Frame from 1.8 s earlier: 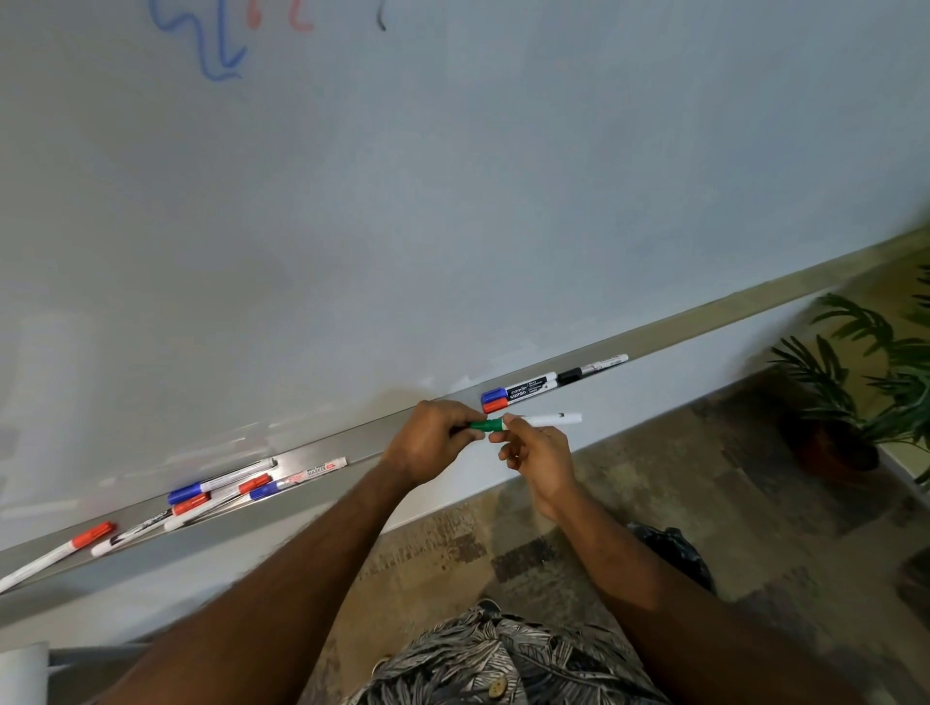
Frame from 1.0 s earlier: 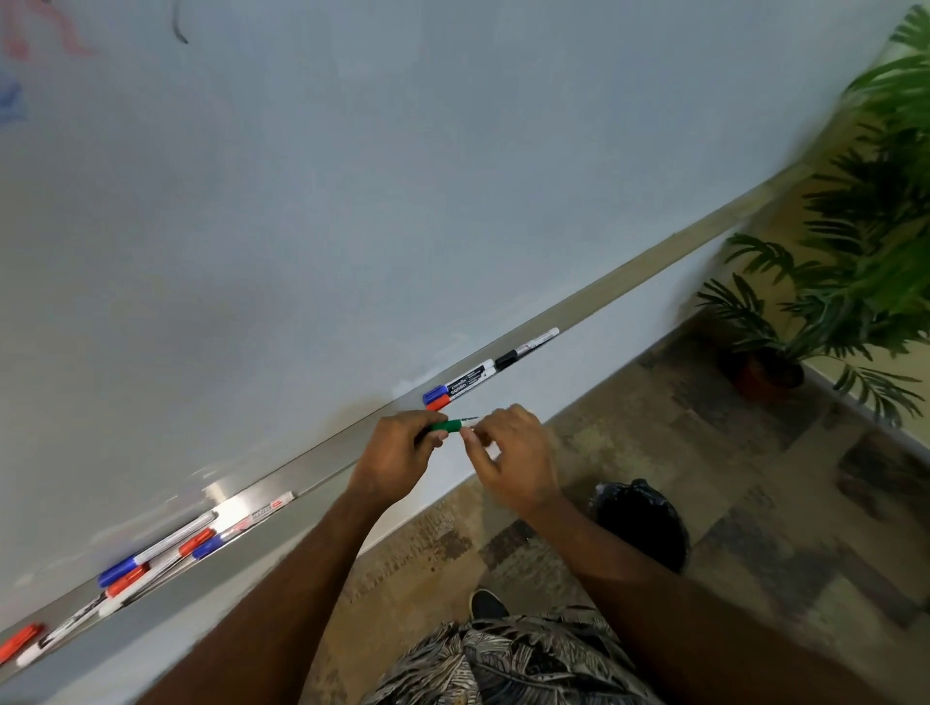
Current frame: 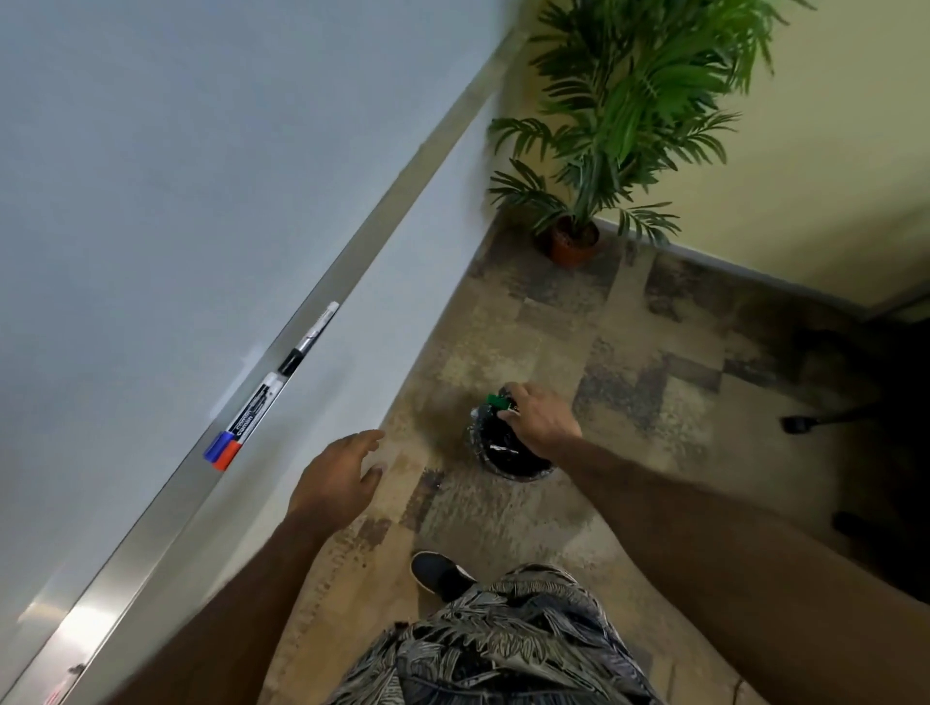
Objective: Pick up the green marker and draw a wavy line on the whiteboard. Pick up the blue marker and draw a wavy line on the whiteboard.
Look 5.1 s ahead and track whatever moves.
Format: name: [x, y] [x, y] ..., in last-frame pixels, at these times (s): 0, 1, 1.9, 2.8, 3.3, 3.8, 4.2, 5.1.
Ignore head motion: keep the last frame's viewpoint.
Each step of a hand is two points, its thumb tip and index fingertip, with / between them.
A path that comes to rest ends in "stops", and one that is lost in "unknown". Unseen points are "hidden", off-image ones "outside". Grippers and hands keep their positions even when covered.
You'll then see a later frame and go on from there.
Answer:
blue marker with white and pink barrel: [64, 688] [64, 688] [64, 688] [64, 688] outside [110, 672] [154, 633] [186, 564]
left hand: [381, 462]/[380, 430] [385, 502]/[350, 442] outside outside outside outside outside [67, 661]/[59, 652]
right hand: [501, 407]/[511, 391] [438, 464]/[444, 405] [145, 694]/[105, 635] outside outside outside outside/[88, 681] [119, 623]/[138, 595]

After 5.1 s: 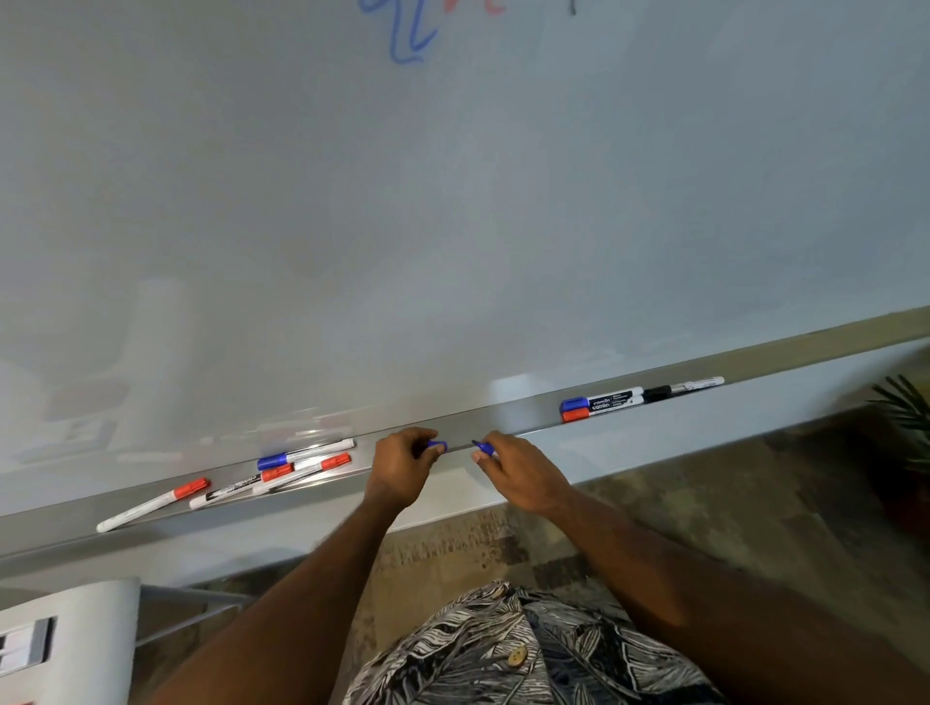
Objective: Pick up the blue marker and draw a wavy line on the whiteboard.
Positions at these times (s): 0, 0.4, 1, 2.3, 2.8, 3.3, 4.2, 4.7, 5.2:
blue marker with white and pink barrel: [493, 454] [504, 448] [497, 426] outside outside [421, 92] [353, 42] [421, 212] [464, 235]
left hand: [439, 445]/[435, 436] [433, 448]/[437, 441] [421, 414]/[426, 402] outside outside outside [232, 27]/outside [280, 140]/[158, 6] [307, 183]/[200, 74]
right hand: [477, 454]/[484, 447] [494, 448]/[495, 436] [482, 423]/[480, 408] outside outside outside outside [384, 152]/[376, 99] [418, 210]/[407, 156]

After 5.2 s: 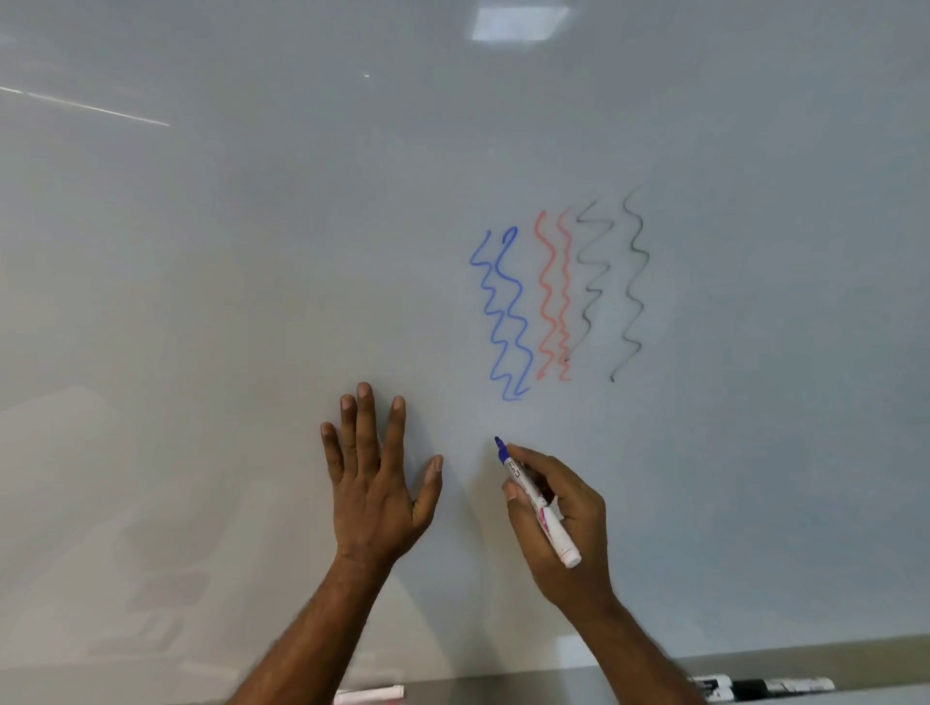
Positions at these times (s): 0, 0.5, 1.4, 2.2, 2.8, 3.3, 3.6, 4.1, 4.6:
blue marker with white and pink barrel: [539, 504] [597, 587] outside outside outside outside outside outside outside
left hand: [435, 457]/[394, 399] [498, 631]/[481, 559] outside/[508, 701] outside/[574, 667] outside/[621, 683] outside/[641, 687] outside outside outside
right hand: [511, 489]/[507, 456] [562, 569]/[555, 556] outside outside outside outside outside outside outside

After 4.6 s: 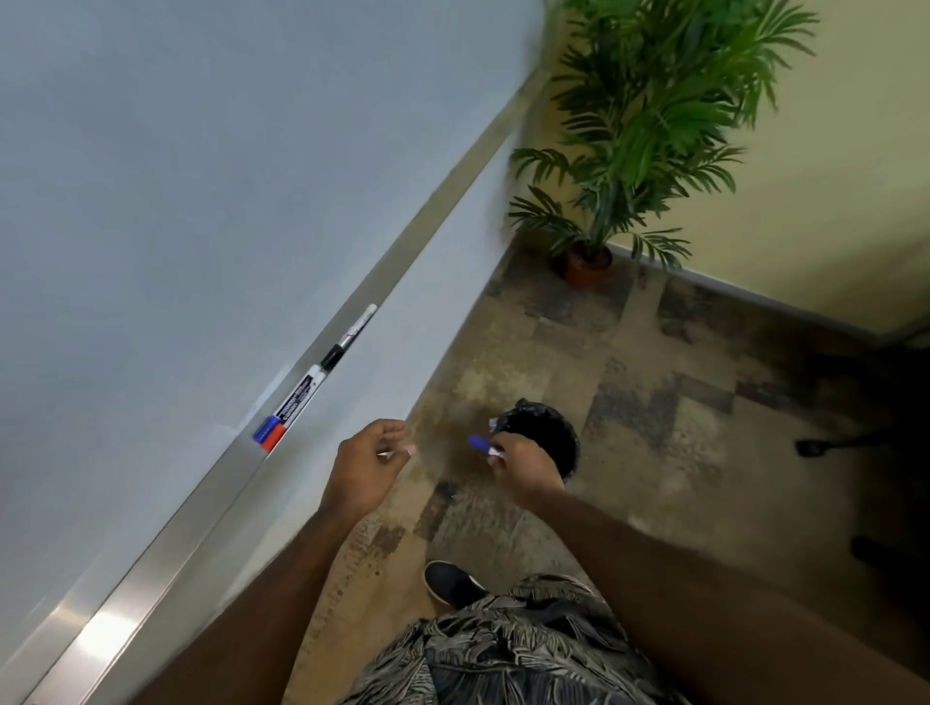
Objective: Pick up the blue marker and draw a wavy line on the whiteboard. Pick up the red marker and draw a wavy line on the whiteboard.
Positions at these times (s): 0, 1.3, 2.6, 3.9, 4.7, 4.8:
red marker with white and black barrel: outside outside outside outside [73, 652] [88, 640]
left hand: [414, 450]/[407, 427] [429, 467]/[397, 415] outside outside outside/[57, 702] [61, 702]/[78, 687]
right hand: [497, 454]/[496, 453] [506, 452]/[513, 401] [137, 664]/[92, 610] outside [55, 699]/outside [72, 684]/[70, 695]

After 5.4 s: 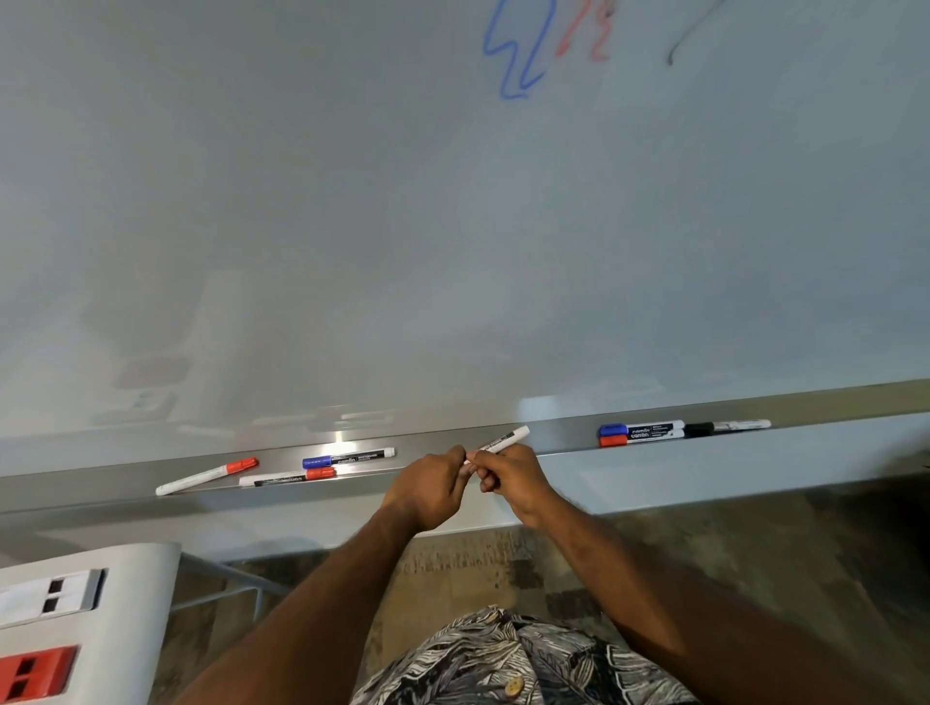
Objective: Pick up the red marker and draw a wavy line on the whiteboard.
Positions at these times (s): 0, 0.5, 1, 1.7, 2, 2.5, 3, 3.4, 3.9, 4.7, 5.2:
red marker with white and black barrel: [496, 448] [528, 431] [551, 433] [574, 370] [605, 266] outside outside [518, 180] outside [538, 213] [584, 344]
left hand: [472, 461]/[457, 470] [453, 451]/[458, 441] [464, 461]/[471, 448] [472, 380]/[470, 349] [444, 216]/[419, 150] outside [392, 4]/outside [385, 14]/outside [388, 39]/outside [411, 210]/[358, 112] [478, 401]/[468, 334]
right hand: [472, 455]/[472, 464] [508, 437]/[505, 445] [530, 439]/[527, 445] [540, 373]/[544, 368] [552, 260]/[563, 253] outside outside [485, 185]/[478, 144] outside [509, 212]/[508, 171] [550, 342]/[550, 331]

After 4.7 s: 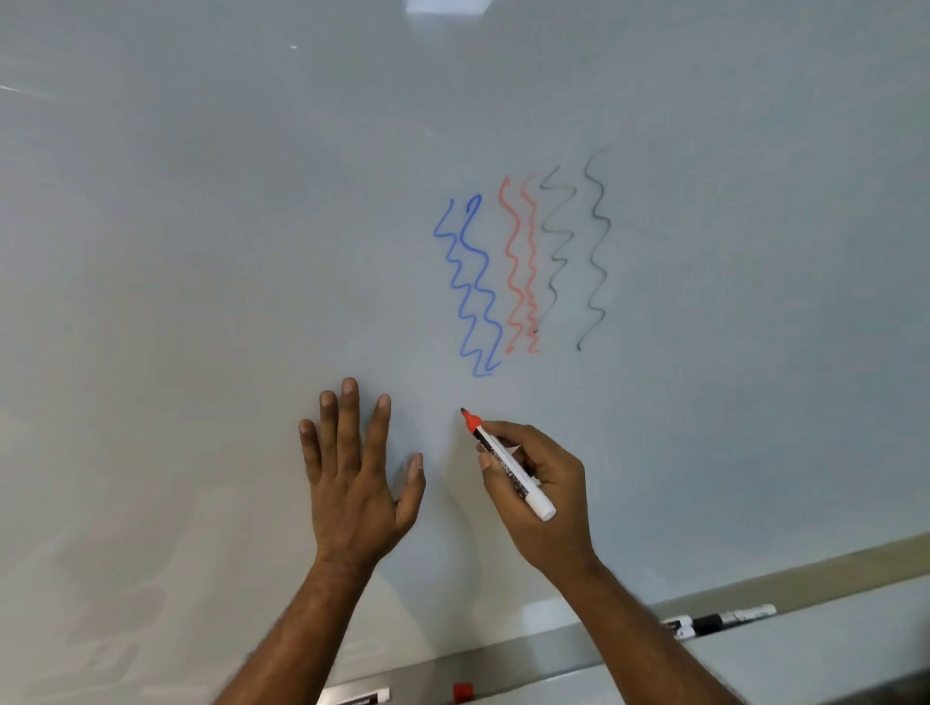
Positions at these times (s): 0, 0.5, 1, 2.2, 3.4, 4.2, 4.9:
red marker with white and black barrel: [509, 465] [564, 550] [601, 655] [653, 666] outside outside outside
red marker cap: [464, 692] [464, 692] hidden [579, 655] outside outside hidden
left hand: [412, 449]/[376, 391] [478, 617]/[462, 546] outside/[478, 655] [577, 670]/[576, 619] outside/[669, 680] outside outside
right hand: [488, 453]/[484, 425] [536, 549]/[535, 539] [578, 650]/[572, 649] [617, 659]/[615, 651] [691, 700]/outside outside outside

